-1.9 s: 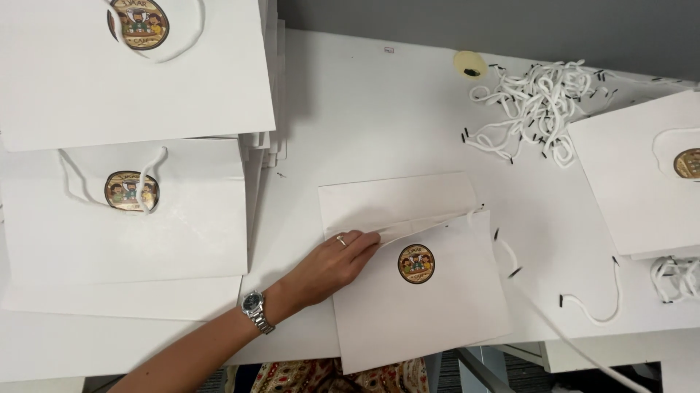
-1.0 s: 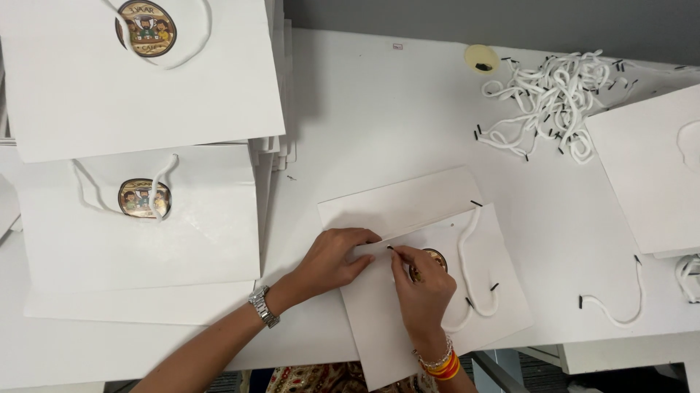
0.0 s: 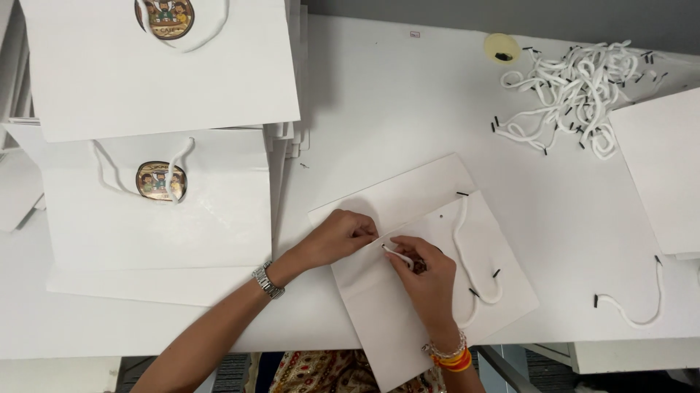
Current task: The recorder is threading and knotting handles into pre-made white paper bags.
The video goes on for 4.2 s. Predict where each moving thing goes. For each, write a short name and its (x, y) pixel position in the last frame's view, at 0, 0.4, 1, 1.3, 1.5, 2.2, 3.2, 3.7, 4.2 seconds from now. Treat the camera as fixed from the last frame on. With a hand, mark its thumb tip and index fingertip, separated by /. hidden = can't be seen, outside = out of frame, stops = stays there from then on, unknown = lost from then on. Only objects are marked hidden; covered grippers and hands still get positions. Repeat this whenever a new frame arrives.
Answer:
white paper bag with round logo: (424, 271) (422, 269) (421, 266) (416, 266) (415, 263) (410, 255) (416, 266) stops
white cord handle with black tips: (464, 321) (416, 287) (480, 315) (435, 310) (435, 310) (406, 266) (440, 279) (443, 272) (444, 274)
white cord handle with black tips: (462, 260) (462, 260) (462, 260) (462, 260) (464, 233) (527, 191) stops
left hand: (375, 236)/(375, 237) (379, 232)/(373, 234) (378, 251)/(382, 234) (373, 250)/(378, 235) (374, 248)/(377, 233) (372, 236)/(370, 229) (440, 208)/(446, 207) (437, 204)/(441, 204) (434, 206)/(437, 206)
right hand: (390, 252)/(397, 242) (407, 276)/(411, 275) (562, 359)/(559, 357) (501, 287)/(497, 279) (472, 244)/(478, 239) (392, 293)/(395, 287) (454, 215)/(454, 210) (456, 206)/(457, 202) (457, 206)/(455, 207)

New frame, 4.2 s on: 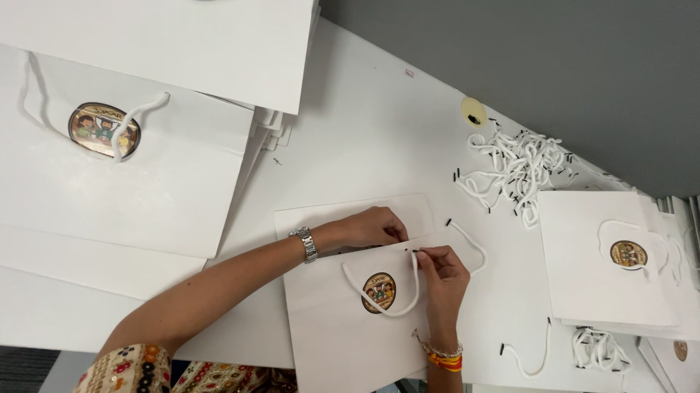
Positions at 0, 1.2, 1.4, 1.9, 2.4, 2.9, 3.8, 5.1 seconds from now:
white paper bag with round logo: (370, 297) (361, 296) (359, 296) (359, 295) (360, 295) (359, 296) (386, 290) (358, 285)
white cord handle with black tips: (392, 313) (382, 315) (382, 311) (381, 309) (381, 312) (382, 306) (457, 329) (457, 329)
white cord handle with black tips: (483, 255) (483, 255) (483, 255) (483, 255) (483, 255) (483, 255) (484, 239) (475, 295)
left hand: (401, 246)/(402, 247) (388, 241)/(388, 241) (388, 240)/(388, 240) (388, 242)/(387, 243) (386, 244)/(392, 243) (394, 243)/(382, 243) (403, 278)/(415, 270) (369, 274)/(386, 256)
right hand: (422, 252)/(420, 252) (401, 258)/(405, 242) (400, 256)/(402, 249) (401, 255)/(402, 249) (395, 257)/(396, 251) (409, 255)/(411, 251) (486, 224)/(482, 230) (470, 233)/(471, 232)

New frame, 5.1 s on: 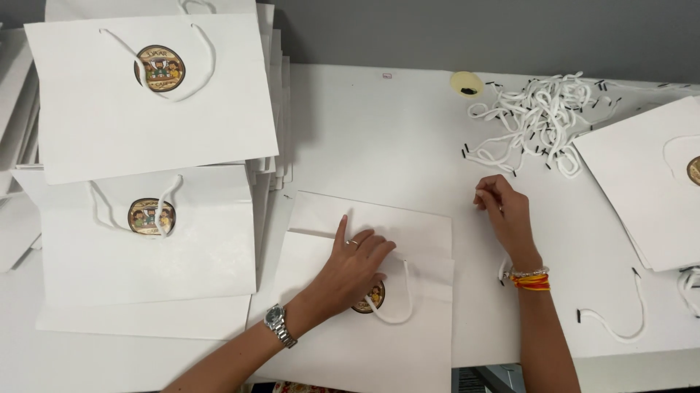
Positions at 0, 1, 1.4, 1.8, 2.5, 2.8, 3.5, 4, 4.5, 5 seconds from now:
white paper bag with round logo: (370, 289) (358, 274) (348, 276) (358, 259) (367, 263) (360, 263) (344, 270) (343, 268) (351, 270) (356, 264)
white cord handle with black tips: (503, 257) (454, 288) (432, 302) (418, 312) (429, 327) (407, 307) (339, 244) (315, 252) (337, 234) (398, 208)
left hand: (378, 275)/(386, 253) (369, 308)/(375, 291) (368, 320)/(377, 282) (373, 287)/(376, 248) (357, 275)/(373, 250) (356, 277)/(354, 268) (312, 258)/(317, 250) (318, 262)/(319, 258) (322, 265)/(321, 267) (338, 283)/(338, 260)
right hand: (476, 195)/(477, 193) (460, 192)/(452, 187) (392, 245)/(382, 238) (380, 250)/(377, 245) (390, 250)/(390, 245) (376, 264)/(376, 254) (324, 242)/(319, 241) (320, 250)/(317, 246) (347, 233)/(344, 228) (455, 181)/(458, 178)

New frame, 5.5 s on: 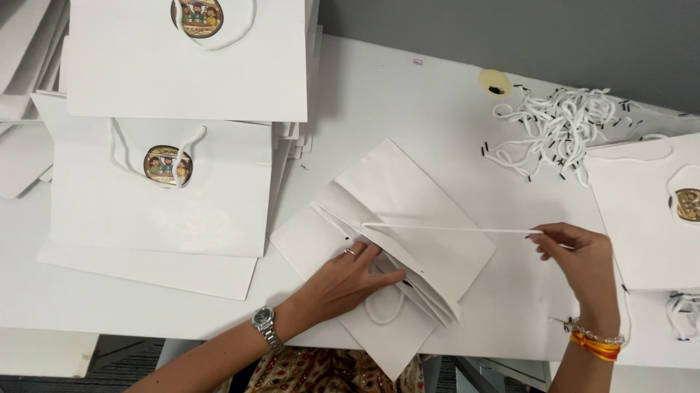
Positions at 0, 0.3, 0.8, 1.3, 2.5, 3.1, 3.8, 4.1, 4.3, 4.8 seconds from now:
white paper bag with round logo: (388, 251) (388, 249) (391, 249) (390, 247) (400, 248) (398, 248) (405, 244) (402, 242) (409, 240) (399, 236)
white cord handle with black tips: (454, 228) (423, 249) (417, 240) (416, 238) (429, 238) (426, 240) (512, 196) (514, 184) (493, 191) (476, 201)
left hand: (375, 280)/(408, 268) (384, 286)/(398, 278) (410, 284)/(408, 265) (407, 285)/(406, 270) (416, 288)/(417, 278) (416, 283)/(409, 291) (412, 284)/(409, 285) (414, 282)/(409, 284) (418, 288)/(414, 288) (361, 243)/(344, 209)
right hand: (543, 234)/(541, 227) (457, 263)/(447, 253) (442, 275)/(428, 267) (437, 276)/(426, 268) (435, 286)/(419, 275) (426, 257)/(429, 256) (494, 196)/(500, 193) (516, 175)/(522, 174) (506, 179)/(510, 179) (477, 207)/(498, 196)

